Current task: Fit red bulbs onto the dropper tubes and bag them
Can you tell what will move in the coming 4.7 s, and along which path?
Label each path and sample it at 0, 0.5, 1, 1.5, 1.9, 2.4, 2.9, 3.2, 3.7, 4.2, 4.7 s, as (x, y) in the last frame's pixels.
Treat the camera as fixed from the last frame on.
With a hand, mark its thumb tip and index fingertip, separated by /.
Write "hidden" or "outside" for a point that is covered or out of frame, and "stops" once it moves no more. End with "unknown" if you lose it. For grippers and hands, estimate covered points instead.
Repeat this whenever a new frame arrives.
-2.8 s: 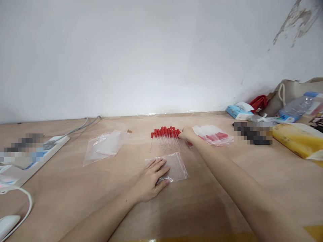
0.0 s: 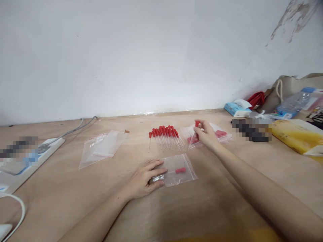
dropper with red bulb: (194, 134) (203, 148) (186, 159) (176, 168) (175, 168) (175, 168) (175, 168) (175, 168) hidden hidden hidden
dropper with red bulb: hidden hidden hidden hidden (183, 138) (191, 137) (199, 150) (194, 152) (176, 165) stops
left hand: (162, 183)/(167, 170) (164, 183)/(167, 164) (164, 183)/(167, 162) (164, 183)/(168, 164) (163, 183)/(168, 166) unknown
right hand: (194, 129)/(194, 124) (205, 143)/(210, 138) (192, 158)/(193, 156) (190, 164)/(184, 165) (180, 139)/(181, 133) (189, 138)/(190, 126) (197, 147)/(204, 137) (195, 150)/(198, 146) (185, 161)/(181, 161) (183, 140)/(185, 136) (187, 136)/(190, 129)

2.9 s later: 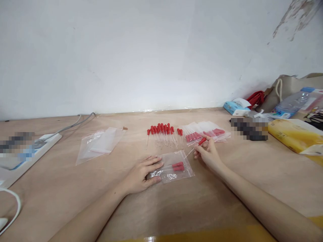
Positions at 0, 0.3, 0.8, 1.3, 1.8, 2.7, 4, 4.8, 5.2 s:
dropper with red bulb: (196, 147) (191, 149) (173, 162) (173, 160) (173, 160) hidden hidden hidden hidden
dropper with red bulb: (183, 137) (183, 137) (183, 137) (183, 137) (186, 134) (183, 157) (170, 158) stops
right hand: (195, 145)/(202, 135) (193, 147)/(196, 143) (182, 159)/(178, 159) (181, 138)/(183, 134) (185, 134)/(188, 127) (185, 156)/(188, 153) (183, 160)/(178, 160) (185, 158)/(184, 158) (182, 136)/(182, 132)

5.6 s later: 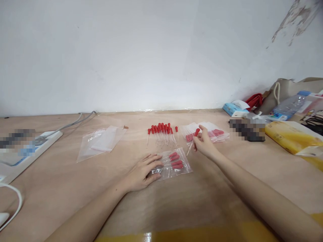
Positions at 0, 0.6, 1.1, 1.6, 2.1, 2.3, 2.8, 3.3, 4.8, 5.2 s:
clear zip bag: (170, 164) (170, 164) (170, 164) (171, 163) (190, 148) (196, 132) stops
clear zip bag: hidden hidden hidden hidden (107, 137) (107, 137) (108, 136) (125, 133) (162, 177) (164, 173)
dropper with red bulb: (193, 141) (195, 151) (174, 164) (172, 165) hidden hidden hidden hidden hidden hidden
dropper with red bulb: (177, 134) (177, 134) (177, 134) (177, 134) (177, 134) (177, 134) (177, 134) (177, 133) (199, 150) (190, 154)
left hand: (159, 176)/(164, 166) (160, 175)/(164, 166) (160, 175)/(165, 163) (160, 175)/(166, 162) (150, 158)/(150, 146) (130, 146)/(126, 137) (113, 144)/(113, 142) (121, 141)/(124, 139) (171, 185)/(169, 165) (166, 186)/(169, 164)
right hand: (192, 137)/(197, 126) (194, 150)/(201, 144) (186, 161)/(182, 159) (183, 153)/(183, 152) (197, 139)/(199, 141) (203, 126)/(206, 129) (196, 132)/(200, 133) (173, 131)/(175, 130) (200, 145)/(203, 138) (191, 150)/(196, 143)

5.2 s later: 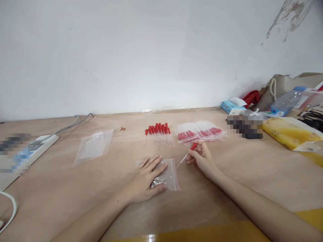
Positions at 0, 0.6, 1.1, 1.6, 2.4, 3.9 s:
clear zip bag: (160, 175) (160, 169) (162, 166) (162, 167) (162, 164) (163, 162)
dropper with red bulb: (188, 154) (175, 160) (173, 162) (166, 172) (166, 166) (166, 166)
dropper with red bulb: hidden hidden hidden hidden (169, 135) (191, 148)
left hand: (164, 187)/(167, 165) (166, 179)/(164, 159) (161, 176)/(164, 158) (158, 178)/(163, 161) (157, 172)/(162, 162) (155, 172)/(162, 158)
right hand: (189, 150)/(194, 143) (183, 158)/(184, 155) (179, 165)/(179, 161) (177, 171)/(172, 173) (169, 135)/(170, 130) (194, 144)/(196, 143)

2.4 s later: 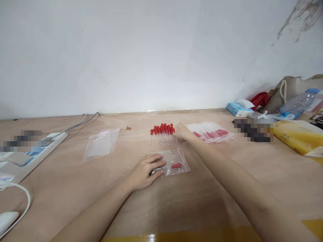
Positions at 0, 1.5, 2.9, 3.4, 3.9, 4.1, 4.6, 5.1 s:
dropper with red bulb: (175, 135) (197, 149) (172, 161) stops
dropper with red bulb: hidden (180, 136) (180, 136) (177, 135) (202, 144) (202, 143) (202, 143) (195, 149)
right hand: (174, 135)/(175, 130) (200, 145)/(202, 144) (186, 160)/(181, 157) (173, 135)/(173, 132) (202, 141)/(209, 133) (200, 141)/(208, 135) (201, 141)/(209, 135) (194, 148)/(201, 144)

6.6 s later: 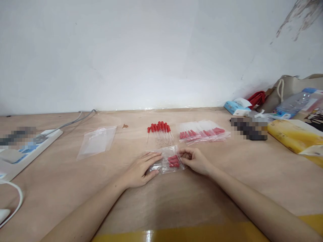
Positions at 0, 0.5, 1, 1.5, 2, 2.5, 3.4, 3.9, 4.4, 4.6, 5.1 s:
dropper with red bulb: hidden (170, 134) (171, 134) (192, 141) (180, 151) (171, 154) (166, 155) stops
dropper with red bulb: hidden hidden hidden hidden hidden hidden (170, 134) (182, 137) (196, 141) (191, 142) (192, 144)
right hand: (179, 159)/(174, 156) (183, 143)/(180, 142) (169, 134)/(169, 132) (188, 142)/(196, 130) (185, 151)/(185, 149) (177, 151)/(175, 151) (174, 138)/(172, 133) unknown

